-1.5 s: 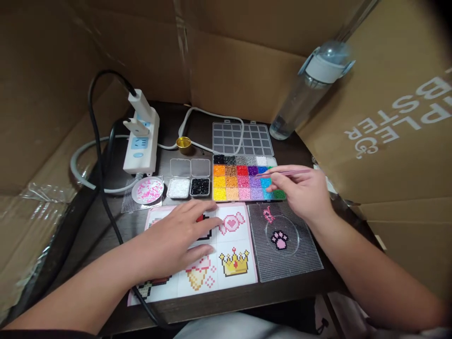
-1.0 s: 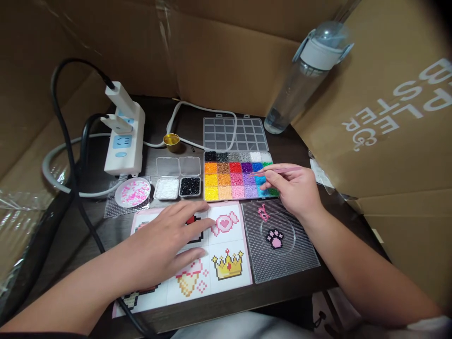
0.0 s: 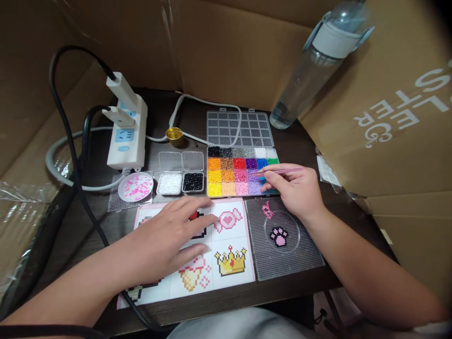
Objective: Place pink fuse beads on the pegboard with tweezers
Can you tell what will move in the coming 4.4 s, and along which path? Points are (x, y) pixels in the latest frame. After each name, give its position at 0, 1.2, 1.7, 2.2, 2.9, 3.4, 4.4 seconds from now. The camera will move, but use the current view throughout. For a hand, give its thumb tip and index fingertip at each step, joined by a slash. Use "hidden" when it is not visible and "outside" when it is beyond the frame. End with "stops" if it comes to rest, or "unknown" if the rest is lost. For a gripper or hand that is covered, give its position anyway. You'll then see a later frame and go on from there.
pink tweezers: (280, 171) (302, 156) (299, 159) (294, 161) (283, 167) (272, 170) (271, 172)
right hand: (258, 170)/(259, 173) (285, 151)/(282, 156) (279, 154)/(276, 159) (273, 157)/(272, 164) (262, 167)/(259, 169) (254, 169)/(250, 172) (254, 171)/(250, 175)

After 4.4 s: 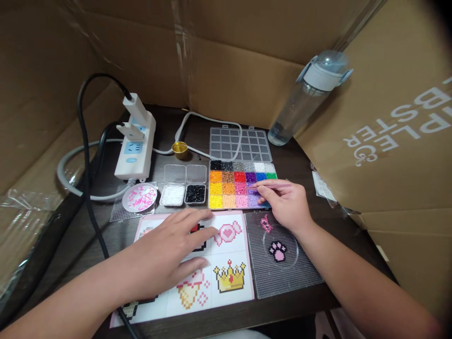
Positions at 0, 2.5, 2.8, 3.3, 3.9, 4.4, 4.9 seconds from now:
pink tweezers: (271, 186) hidden (302, 211) (299, 211) (298, 211) (309, 194) (272, 193)

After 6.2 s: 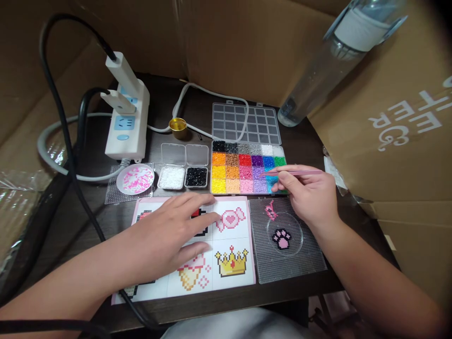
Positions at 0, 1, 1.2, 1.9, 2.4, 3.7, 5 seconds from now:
pink tweezers: (291, 173) (294, 171) (308, 165) (332, 158) (324, 161) (317, 166) (311, 168)
right hand: (273, 170)/(270, 173) (274, 168)/(273, 172) (290, 160)/(286, 168) (321, 151)/(317, 158) (311, 154)/(308, 161) (304, 162)/(303, 165) (300, 165)/(296, 170)

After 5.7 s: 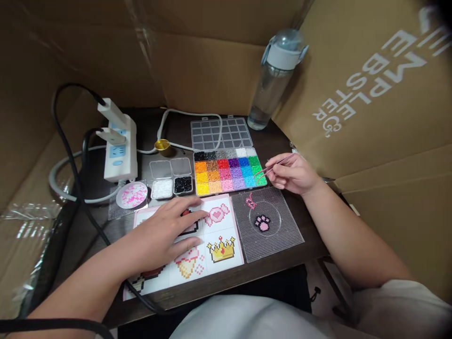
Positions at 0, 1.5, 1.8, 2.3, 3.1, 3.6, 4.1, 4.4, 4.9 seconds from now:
pink tweezers: (274, 167) (291, 183) (290, 185) (293, 183) (281, 193) (274, 191) stops
left hand: (195, 235)/(208, 217) (183, 210)/(171, 229) (164, 199)/(121, 235) (162, 209)/(156, 196) (288, 291)/(273, 285) (277, 269)/(274, 271) (277, 269)/(269, 276) (280, 271)/(271, 278) (275, 266)/(269, 272)
right hand: (272, 169)/(266, 167) (292, 197)/(288, 190) (291, 193)/(288, 191) (295, 186)/(289, 185) (270, 205)/(268, 202) (263, 204)/(260, 203) stops

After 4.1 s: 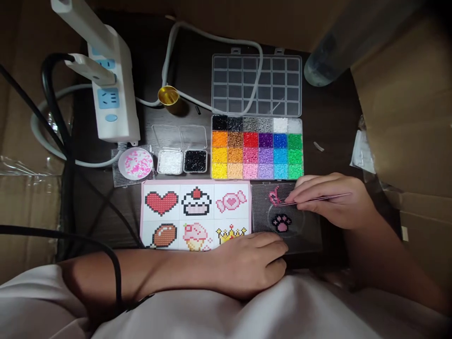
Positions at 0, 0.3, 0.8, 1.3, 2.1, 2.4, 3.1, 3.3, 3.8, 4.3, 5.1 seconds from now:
right hand: (292, 207)/(291, 209) (292, 208)/(290, 211) (291, 206)/(289, 210) (290, 206)/(289, 209) (289, 205)/(287, 208) (288, 196)/(285, 199) (285, 197)/(285, 202) stops

